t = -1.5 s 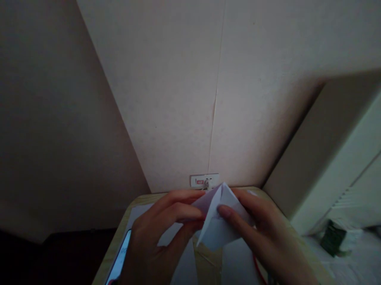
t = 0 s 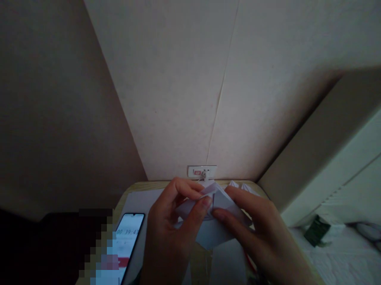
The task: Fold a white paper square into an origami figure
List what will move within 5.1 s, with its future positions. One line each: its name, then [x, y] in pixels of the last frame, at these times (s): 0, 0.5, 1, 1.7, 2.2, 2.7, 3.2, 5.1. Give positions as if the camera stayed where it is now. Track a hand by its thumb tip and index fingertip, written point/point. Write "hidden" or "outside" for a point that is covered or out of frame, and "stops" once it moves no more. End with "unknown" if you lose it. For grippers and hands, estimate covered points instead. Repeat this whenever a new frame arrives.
folded white origami paper: [213, 213] [210, 220] [203, 225] [206, 226] [208, 225] [205, 216] [208, 221] [217, 223]
left hand: [208, 192]/[201, 206] [208, 193]/[210, 192] [209, 199]/[205, 196] [208, 200]/[213, 206] [209, 200]/[215, 213] [203, 194]/[212, 212] [205, 199]/[214, 212] [222, 221]/[205, 178]
right hand: [208, 202]/[218, 226] [204, 209]/[210, 234] [202, 210]/[208, 237] [206, 207]/[213, 233] [209, 203]/[216, 228] [205, 201]/[220, 231] [207, 200]/[216, 223] unknown

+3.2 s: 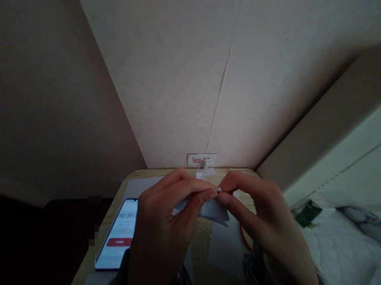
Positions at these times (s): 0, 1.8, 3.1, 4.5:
folded white origami paper: [211, 207] [219, 209] [205, 194] [202, 197]
left hand: [207, 185]/[217, 198] [225, 206]/[207, 165] [212, 189]/[200, 163] [216, 198]/[209, 171]

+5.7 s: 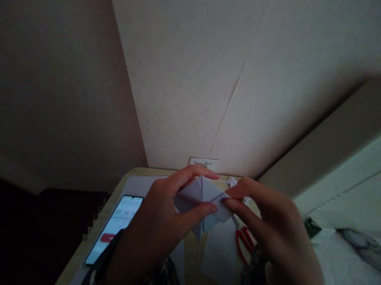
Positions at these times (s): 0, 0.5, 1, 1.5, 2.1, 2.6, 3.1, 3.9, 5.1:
folded white origami paper: [202, 202] [200, 203] [203, 204] [196, 196] [192, 191] [202, 183] [204, 188] [211, 192] [217, 193]
left hand: [214, 199]/[217, 181] [211, 201]/[211, 182] [217, 200]/[216, 183] [206, 192]/[201, 174] [201, 192]/[184, 149] [207, 181]/[187, 146] [209, 190]/[193, 152] [214, 186]/[202, 160] [220, 190]/[203, 159]
right hand: [218, 194]/[222, 211] [219, 190]/[222, 214] [220, 188]/[219, 212] [219, 186]/[223, 215] [217, 189]/[218, 218] [224, 198]/[226, 194] [231, 197]/[224, 183] [231, 193]/[229, 191] [231, 183]/[236, 195]

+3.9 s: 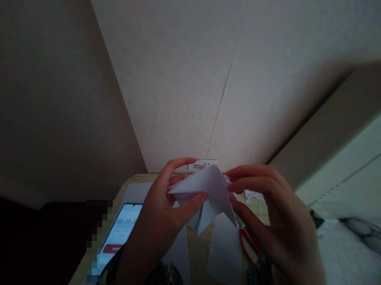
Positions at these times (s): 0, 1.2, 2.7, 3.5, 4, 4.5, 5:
folded white origami paper: [208, 194] [214, 195] [219, 195] [213, 200] [210, 212] [211, 205] [214, 204]
left hand: [211, 188]/[197, 162] [216, 191]/[198, 161] [222, 193]/[203, 163] [217, 189]/[215, 181] [209, 185]/[214, 189] [208, 184]/[212, 188] [211, 188]/[213, 196]
right hand: [227, 194]/[224, 193] [227, 183]/[232, 196] [233, 176]/[238, 181] [221, 180]/[218, 191] [217, 187]/[211, 199] [214, 186]/[216, 206] [218, 186]/[219, 210]

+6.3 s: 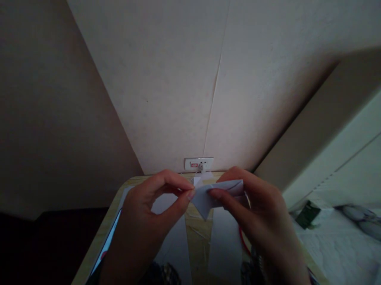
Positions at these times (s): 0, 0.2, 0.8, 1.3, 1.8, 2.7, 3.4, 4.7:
folded white origami paper: [213, 196] [213, 201] [211, 200] [186, 166] [194, 170] [191, 174] [189, 171] [209, 180]
left hand: [193, 190]/[195, 198] [194, 191]/[197, 196] [203, 195]/[206, 197] [187, 173]/[178, 167] [205, 182]/[189, 171] [192, 176]/[189, 176] [199, 181]/[186, 173] [214, 193]/[206, 183]
right hand: [210, 188]/[215, 200] [206, 190]/[215, 205] [210, 190]/[211, 202] [226, 184]/[229, 177] [223, 178]/[224, 173] [215, 197]/[204, 191] [220, 197]/[197, 204] [202, 197]/[208, 188]

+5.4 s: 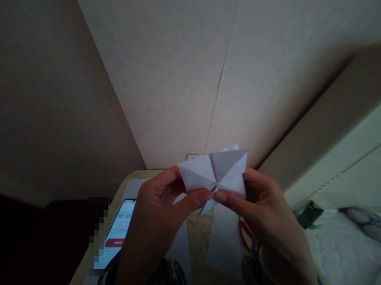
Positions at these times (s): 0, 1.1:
folded white origami paper: [216, 177] [235, 165]
left hand: [216, 189]/[209, 174] [210, 186]/[208, 182]
right hand: [203, 193]/[206, 181] [217, 173]/[221, 168]

